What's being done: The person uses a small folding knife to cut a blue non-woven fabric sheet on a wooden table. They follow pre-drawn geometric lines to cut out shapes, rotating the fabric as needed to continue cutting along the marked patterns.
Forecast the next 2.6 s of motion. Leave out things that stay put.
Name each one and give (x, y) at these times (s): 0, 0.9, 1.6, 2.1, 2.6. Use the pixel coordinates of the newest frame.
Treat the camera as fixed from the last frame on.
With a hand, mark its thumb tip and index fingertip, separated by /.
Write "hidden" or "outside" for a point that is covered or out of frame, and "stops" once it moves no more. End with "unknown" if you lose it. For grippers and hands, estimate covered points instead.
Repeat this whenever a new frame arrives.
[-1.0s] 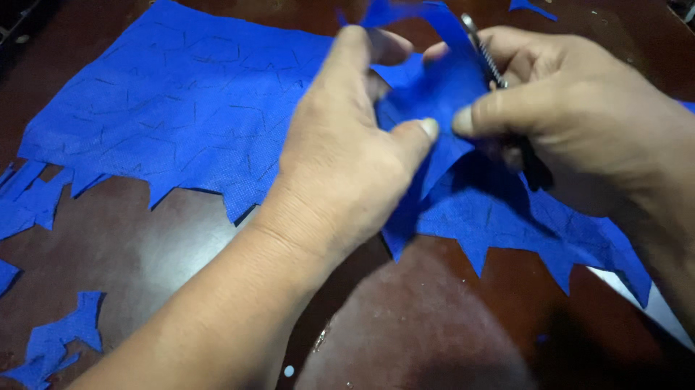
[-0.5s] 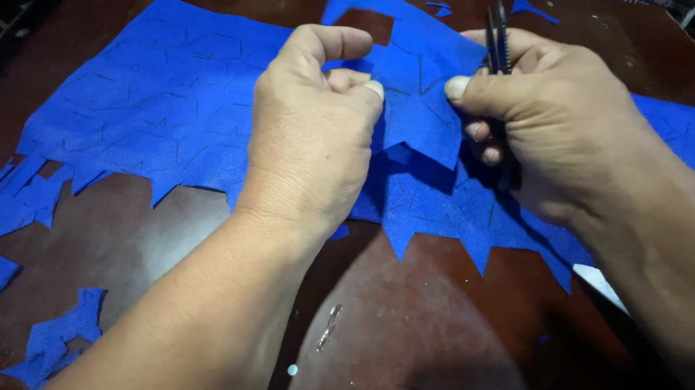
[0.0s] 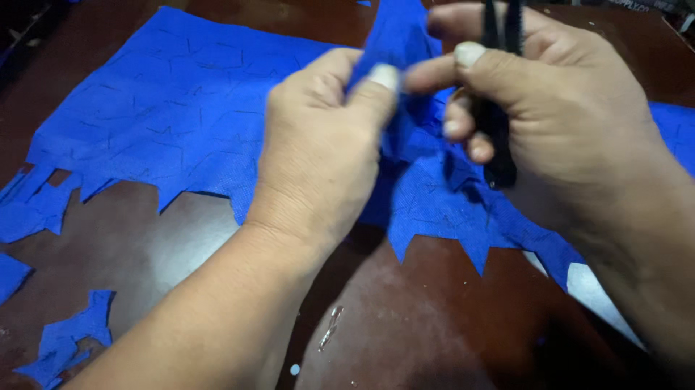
small blue fabric piece: (400, 60) (397, 61) (415, 60) (412, 60) (428, 57)
black thread snips: (501, 81) (501, 64) (523, 62) stops
left hand: (395, 64)/(402, 80) (309, 14)/(368, 49) (353, 54)/(368, 63) (380, 90)/(390, 76) (387, 107)/(406, 89)
right hand: (456, 53)/(442, 24) (435, 49)/(457, 33) (452, 58)/(471, 30) (454, 63)/(471, 33) (454, 51)/(486, 31)

